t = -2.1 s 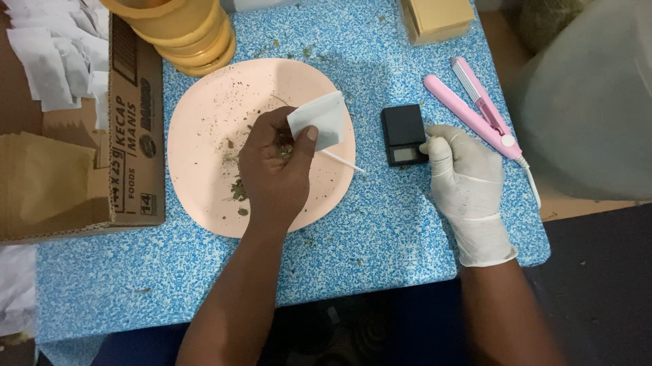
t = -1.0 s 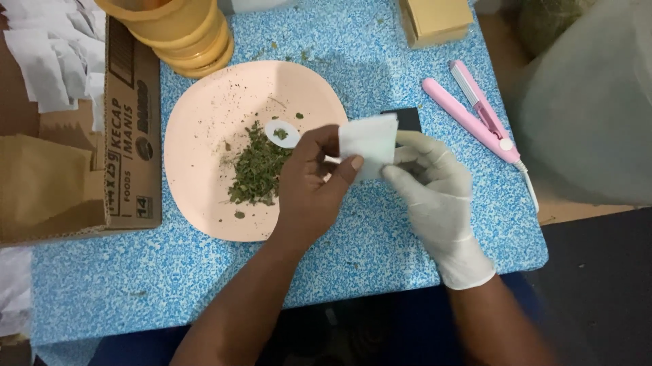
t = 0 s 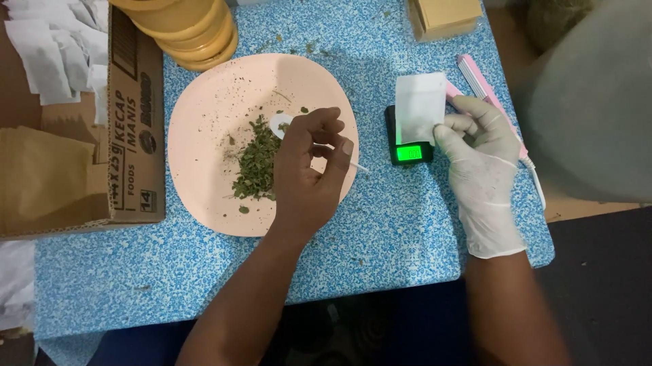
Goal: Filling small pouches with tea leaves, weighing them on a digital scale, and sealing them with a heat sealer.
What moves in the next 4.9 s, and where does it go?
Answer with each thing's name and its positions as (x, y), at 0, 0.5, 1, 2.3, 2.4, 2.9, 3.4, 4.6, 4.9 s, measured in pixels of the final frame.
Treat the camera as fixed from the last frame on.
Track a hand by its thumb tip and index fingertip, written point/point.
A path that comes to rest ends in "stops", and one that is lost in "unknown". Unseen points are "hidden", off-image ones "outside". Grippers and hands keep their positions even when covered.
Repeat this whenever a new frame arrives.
white paper tea pouch: (420, 108) (410, 114) (411, 117) (411, 117) (411, 117) (416, 111) (374, 136) (348, 125) (349, 125)
left hand: (342, 142)/(338, 116) (343, 142)/(340, 115) (342, 142)/(340, 116) (341, 142)/(339, 116) (341, 142)/(339, 115) (343, 142)/(339, 116) (372, 158)/(354, 109) (335, 136)/(333, 125) (334, 134)/(334, 126)
right hand: (432, 126)/(453, 95) (426, 129)/(444, 102) (444, 122)/(449, 105) (451, 119)/(453, 106) (432, 117)/(445, 107) (440, 124)/(449, 106) (407, 154)/(419, 133) (466, 124)/(464, 106) (449, 125)/(438, 117)

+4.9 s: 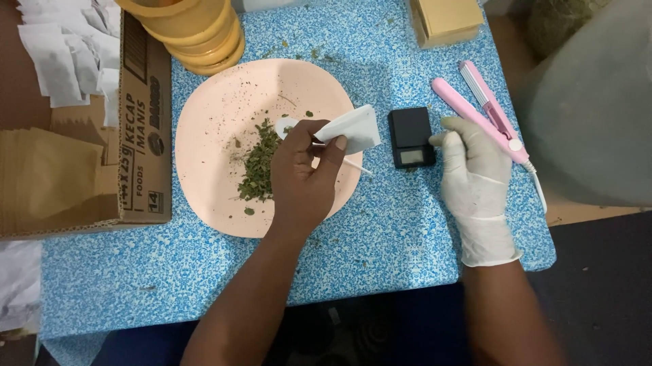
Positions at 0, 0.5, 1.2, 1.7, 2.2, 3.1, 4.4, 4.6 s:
white paper tea pouch: (354, 129) (355, 128) (353, 129) (353, 131) (355, 130) (356, 131) (425, 115) (428, 109)
left hand: (339, 137)/(339, 130) (340, 138)/(340, 131) (340, 137)/(340, 129) (341, 137)/(341, 129) (341, 138)/(341, 129) (342, 140)/(341, 129) (360, 149)/(363, 139) (360, 149)/(363, 139)
right hand: (451, 129)/(440, 121) (442, 134)/(434, 129) (455, 128)/(452, 117) (453, 128)/(449, 118) (454, 128)/(448, 118) (447, 131)/(436, 118) (436, 129)/(451, 106) (441, 129)/(451, 105)

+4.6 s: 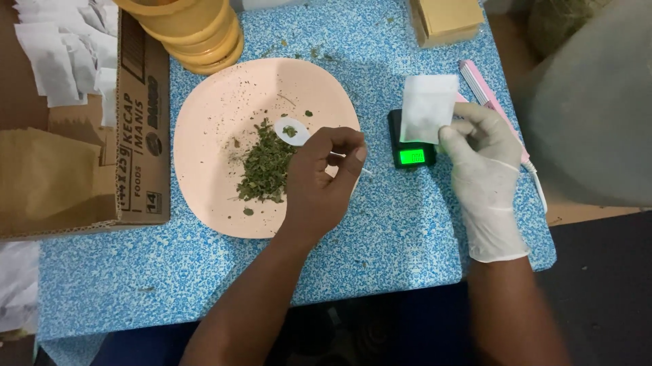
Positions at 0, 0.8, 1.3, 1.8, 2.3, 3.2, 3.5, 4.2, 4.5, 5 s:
white paper tea pouch: (428, 109) (407, 127) (410, 128) (410, 128) (409, 128) (367, 135) (360, 131) (361, 133) (370, 140) (365, 137)
left hand: (359, 149)/(362, 139) (359, 148)/(364, 140) (361, 147)/(364, 140) (360, 148)/(363, 141) (359, 148)/(362, 139) (355, 149)/(354, 131) (350, 145)/(351, 130) (354, 145)/(353, 137) (360, 150)/(360, 146) (359, 148)/(359, 140)
right hand: (440, 129)/(451, 105) (434, 129)/(441, 112) (450, 126)/(452, 112) (450, 125)/(452, 113) (433, 134)/(441, 121) (450, 140)/(450, 123) (449, 145)/(442, 127) (446, 145)/(438, 129) (443, 144)/(437, 126) (442, 147)/(432, 132)

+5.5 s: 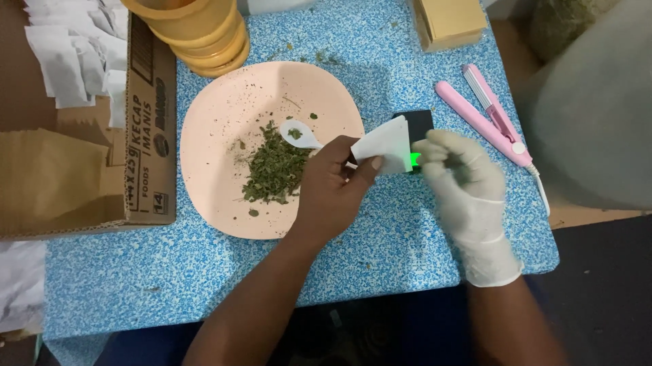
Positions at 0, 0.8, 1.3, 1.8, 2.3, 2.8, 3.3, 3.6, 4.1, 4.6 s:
white paper tea pouch: (386, 146) (424, 116) (418, 124) stops
left hand: (375, 156)/(374, 148) (358, 152)/(354, 123) stops
right hand: (427, 160)/(423, 137) (438, 130)/(454, 103) (432, 129)/(449, 110) (455, 125)/(456, 112) (456, 126)/(455, 112) (458, 127)/(456, 113) (458, 127)/(455, 113) (460, 128)/(457, 114) (457, 127)/(457, 113) (453, 126)/(454, 113)

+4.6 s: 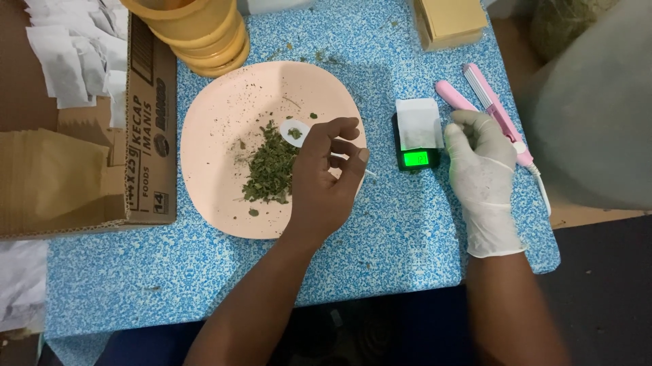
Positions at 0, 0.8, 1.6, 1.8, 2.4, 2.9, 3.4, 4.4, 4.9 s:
white paper tea pouch: (419, 124) (422, 113) (349, 140) (351, 144) (371, 156) (377, 163) stops
pink heat sealer: (488, 118) (488, 118) (488, 119) (488, 119) (424, 158) (412, 164) stops
left hand: (359, 151)/(355, 124) (361, 151)/(358, 126) (343, 140)/(340, 132) (343, 142)/(342, 132) (357, 154)/(358, 137) (366, 161)/(368, 139) (370, 161)/(374, 142) stops
right hand: (454, 125)/(455, 113) (443, 127)/(451, 107) (478, 137)/(489, 113) (478, 137)/(488, 111) (426, 190)/(444, 130) (418, 184)/(427, 147) (417, 180)/(424, 147) (410, 174)/(422, 142) (412, 172)/(424, 141)

